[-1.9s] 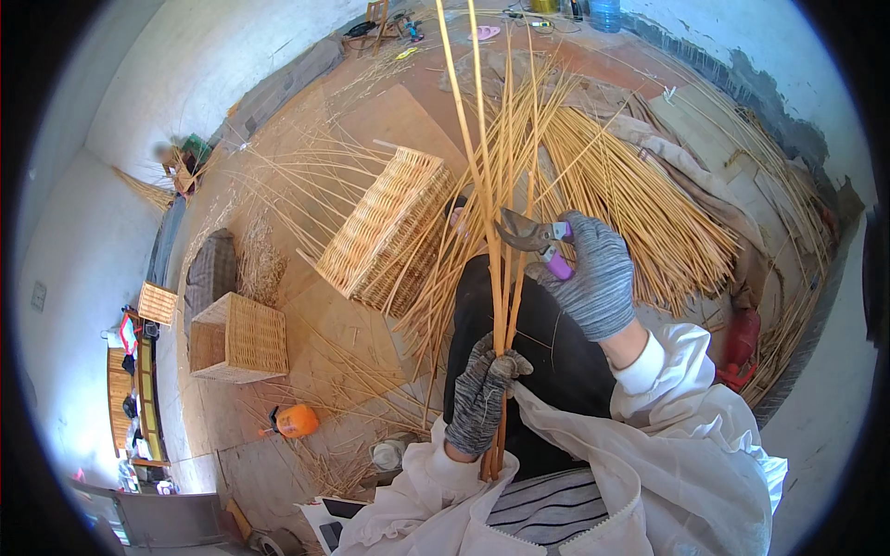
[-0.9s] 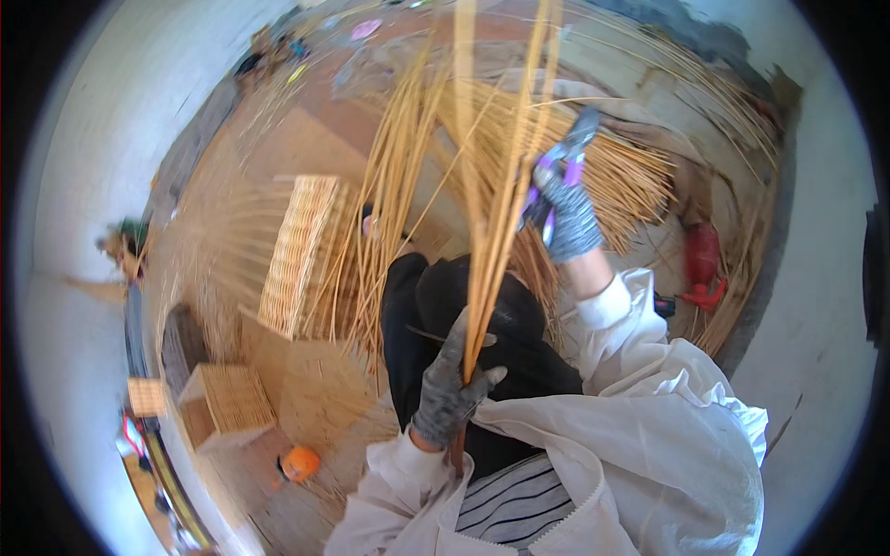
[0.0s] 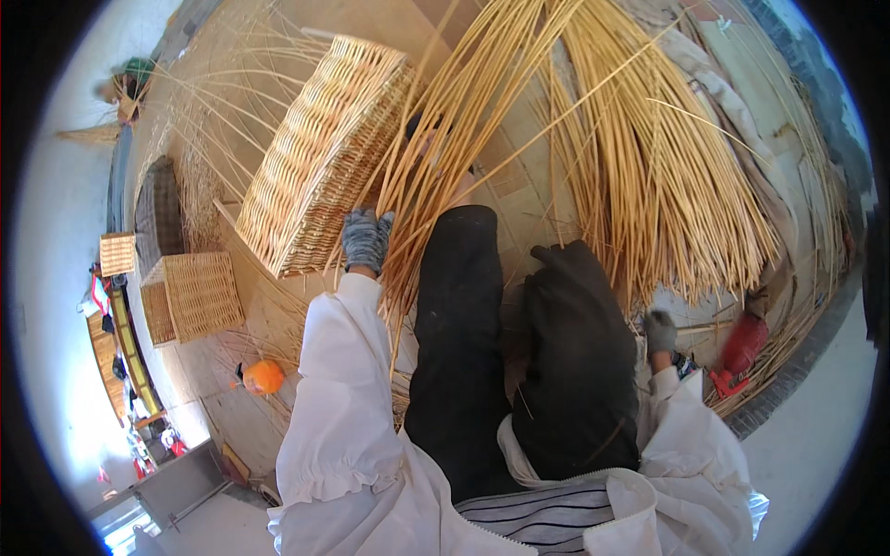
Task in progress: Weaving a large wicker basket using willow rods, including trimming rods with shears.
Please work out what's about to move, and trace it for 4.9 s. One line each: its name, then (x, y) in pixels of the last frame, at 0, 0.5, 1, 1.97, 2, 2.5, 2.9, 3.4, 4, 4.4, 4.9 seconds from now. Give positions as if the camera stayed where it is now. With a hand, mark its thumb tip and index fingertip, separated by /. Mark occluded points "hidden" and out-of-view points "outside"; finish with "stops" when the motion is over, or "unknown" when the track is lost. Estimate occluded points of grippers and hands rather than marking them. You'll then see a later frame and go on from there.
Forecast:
purple-handled pruning shears: hidden hidden hidden hidden hidden hidden (614, 414) (713, 449) (791, 499) (791, 501) (780, 479)
large bundle of willow rods: (448, 139) (451, 139) (441, 141) (487, 120) stops
forked willow rod: hidden hidden hidden (441, 168) (451, 195) (384, 299) (473, 321) (739, 517) (781, 496) (770, 476) (743, 485)
left hand: (389, 212)/(369, 206) (403, 212)/(379, 200) (417, 205)/(422, 186) (416, 284)/(430, 263) (427, 322)/(441, 294) (378, 488)/(373, 476) (429, 497)/(429, 471) outside/(596, 547) outside outside/(577, 551) outside/(535, 544)
right hand: (645, 309)/(651, 313) (459, 161)/(473, 153) (479, 172)/(489, 177) (609, 371)/(609, 366) (609, 389)/(609, 384) (634, 378)/(640, 380) (620, 399)/(626, 397) (673, 465)/(737, 441) unknown

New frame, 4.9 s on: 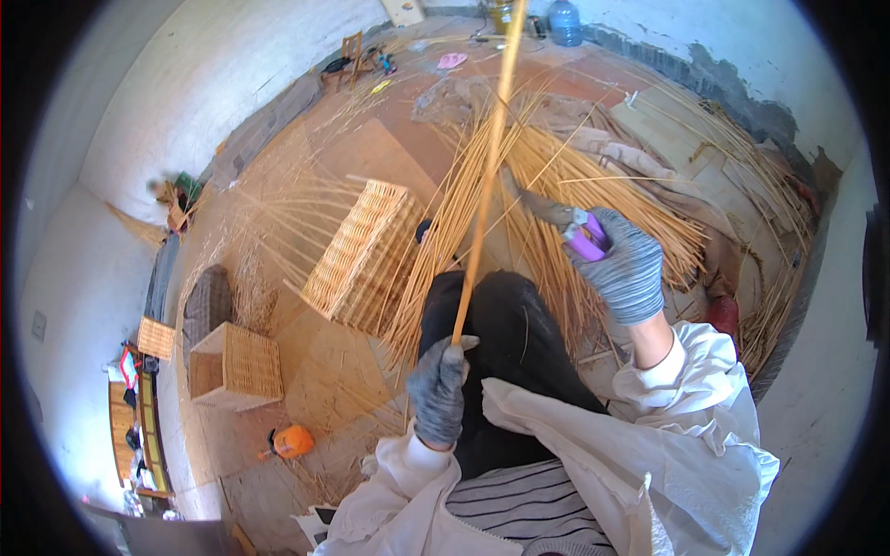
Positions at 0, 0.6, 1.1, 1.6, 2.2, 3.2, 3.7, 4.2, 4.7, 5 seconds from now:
purple-handled pruning shears: (572, 222) (491, 297) (485, 302) (522, 170) (460, 266) (464, 309) (526, 247) (548, 279) hidden hidden
large bundle of willow rods: (452, 222) (452, 222) (452, 222) (452, 222) (452, 222) (452, 222) (452, 222) (452, 222) (438, 228) (449, 244)
forked willow rod: (485, 202) (428, 238) (430, 238) (463, 184) (381, 234) (378, 258) (499, 261) (391, 238) hidden hidden
thin willow branch offcut: hidden hidden hidden hidden (284, 70) (285, 128) (244, 387) hidden hidden hidden
left hand: (459, 348)/(464, 341) (435, 343)/(444, 373) (438, 350)/(448, 380) (444, 353)/(467, 364) (342, 110)/(360, 90) (342, 157)/(351, 139) (297, 431)/(305, 434) (377, 328)/(373, 312) (396, 307)/(388, 298) (414, 285)/(402, 273)
right hand: (571, 254)/(588, 215) (488, 316)/(508, 271) (489, 320)/(498, 284) (471, 215)/(479, 212) (422, 311)/(431, 279) (436, 331)/(443, 314) (491, 269)/(495, 270) (513, 294)/(530, 286) (589, 309)/(596, 311) (482, 236)/(477, 247)

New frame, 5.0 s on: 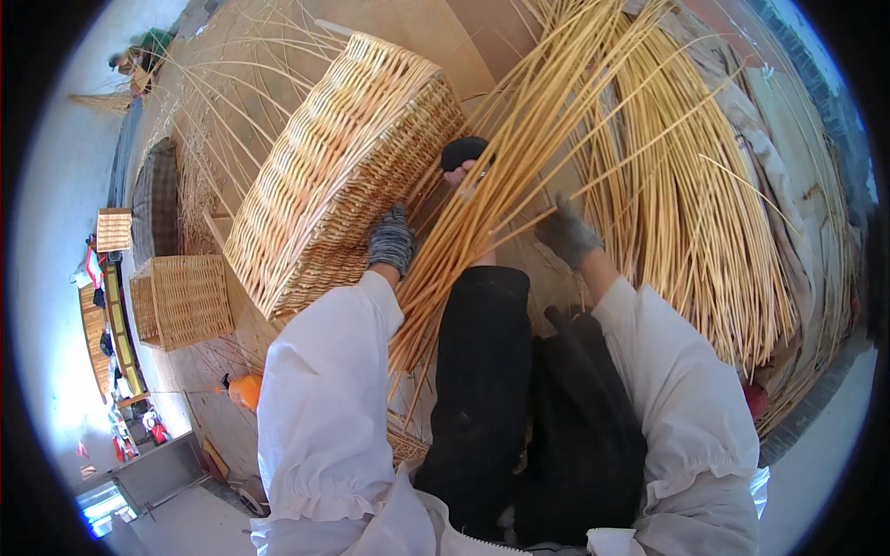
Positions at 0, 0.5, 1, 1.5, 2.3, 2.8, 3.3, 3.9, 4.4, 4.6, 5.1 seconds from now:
large unfinished wicker basket: (341, 170) (341, 170) (341, 170) (341, 170) (341, 170) (341, 170) (341, 170) (341, 170) (341, 170) (341, 170) (332, 185)
large bundle of willow rods: (494, 181) (491, 177) (479, 193) (596, 440) hidden hidden outside hidden (505, 551) outside (472, 537)
left hand: (415, 230)/(397, 202) (431, 231)/(427, 228) (430, 274)/(438, 257) (541, 521)/(476, 428) unknown
right hand: (559, 190)/(538, 195) (534, 141)/(507, 144) (552, 138)/(522, 130) (760, 275)/(591, 176) unknown

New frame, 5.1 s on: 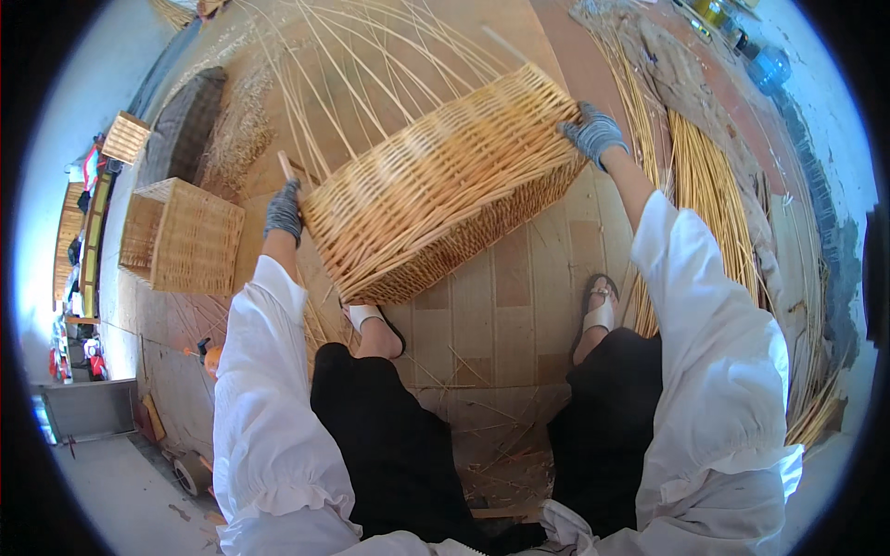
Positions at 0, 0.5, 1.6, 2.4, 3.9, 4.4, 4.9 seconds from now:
large unfinished wicker basket: (438, 188) (496, 315) (501, 460) (501, 460) (518, 440) (489, 433) (504, 449)
single willow rod: hidden hidden hidden outside (725, 457) (752, 422) (805, 201)
left hand: (295, 183)/(301, 189) (292, 281)/(306, 296) outside outside (598, 477)/(586, 445) (665, 430)/(654, 425) (668, 450)/(662, 442)
right hand: (564, 121)/(583, 106) (655, 202)/(639, 193) (591, 549)/(587, 543) (640, 545)/(644, 540) (741, 450)/(734, 436) (731, 407)/(735, 406) (786, 329)/(789, 304)

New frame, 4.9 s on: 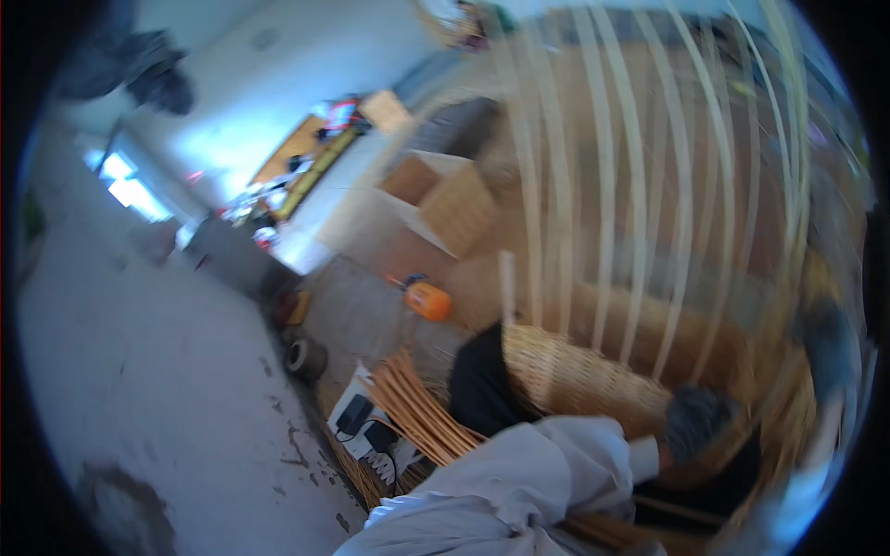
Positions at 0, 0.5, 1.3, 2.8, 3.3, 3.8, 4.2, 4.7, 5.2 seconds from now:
large unfinished wicker basket: (626, 382) (649, 383) (640, 387) (681, 460) (612, 414) (612, 414) (623, 398) (622, 391) (627, 398)
single willow rod: (804, 236) (785, 424) (789, 442) (840, 367) hidden hidden hidden hidden hidden
single willow rod: (674, 509) (674, 509) (674, 509) (674, 509) (589, 504) (625, 537) (758, 464) (755, 427) (772, 437)
left hand: (724, 405)/(721, 398) (712, 427)/(727, 385) (743, 428)/(741, 407) (829, 347)/(829, 334) (505, 472)/(510, 460) (554, 495)/(568, 492) (626, 406)/(632, 383) (639, 390)/(644, 363) (705, 405)/(693, 391)
right hand: (802, 319)/(808, 310) (792, 420)/(787, 418) (785, 433)/(779, 424) (747, 393)/(758, 390) (664, 489)/(682, 468) (668, 547)/(684, 524) (751, 456)/(749, 444) (748, 418)/(741, 409) (745, 427)/(740, 418)

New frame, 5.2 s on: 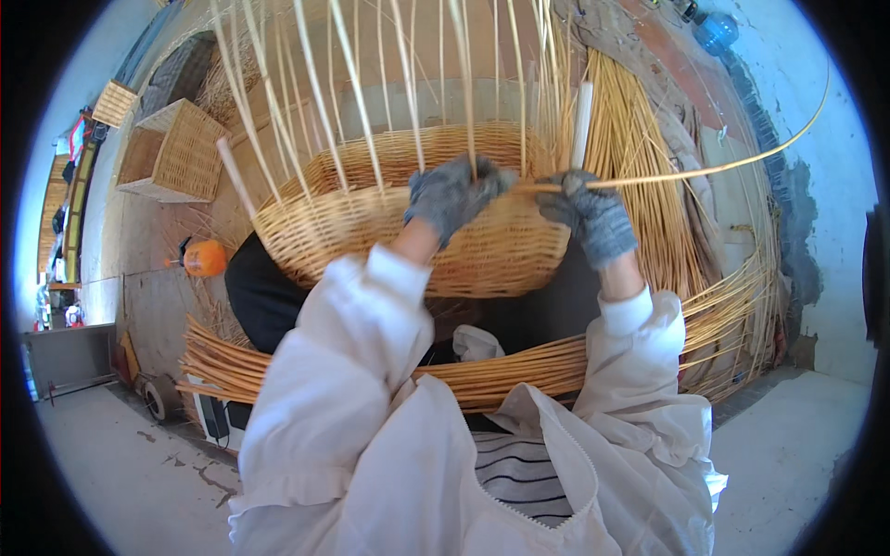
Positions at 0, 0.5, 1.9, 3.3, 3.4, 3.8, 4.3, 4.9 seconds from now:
single willow rod: (619, 182) (499, 43) (643, 193) (670, 184) stops
single willow rod: hidden hidden hidden hidden (333, 347) (486, 289) (614, 181) (617, 152)
left hand: (509, 181)/(487, 175) (500, 162)/(478, 180) (511, 188)/(456, 148) (310, 367)/(311, 355) (255, 343)/(251, 331) (264, 310)/(273, 300) (414, 189)/(406, 156) (466, 141)/(445, 119)
right hand: (575, 184)/(563, 180) (512, 57)/(513, 24) (644, 179)/(630, 172) (465, 324)/(460, 310) (456, 348)/(453, 341) (570, 289)/(600, 260) (609, 176)/(595, 175) (567, 154)/(559, 156)

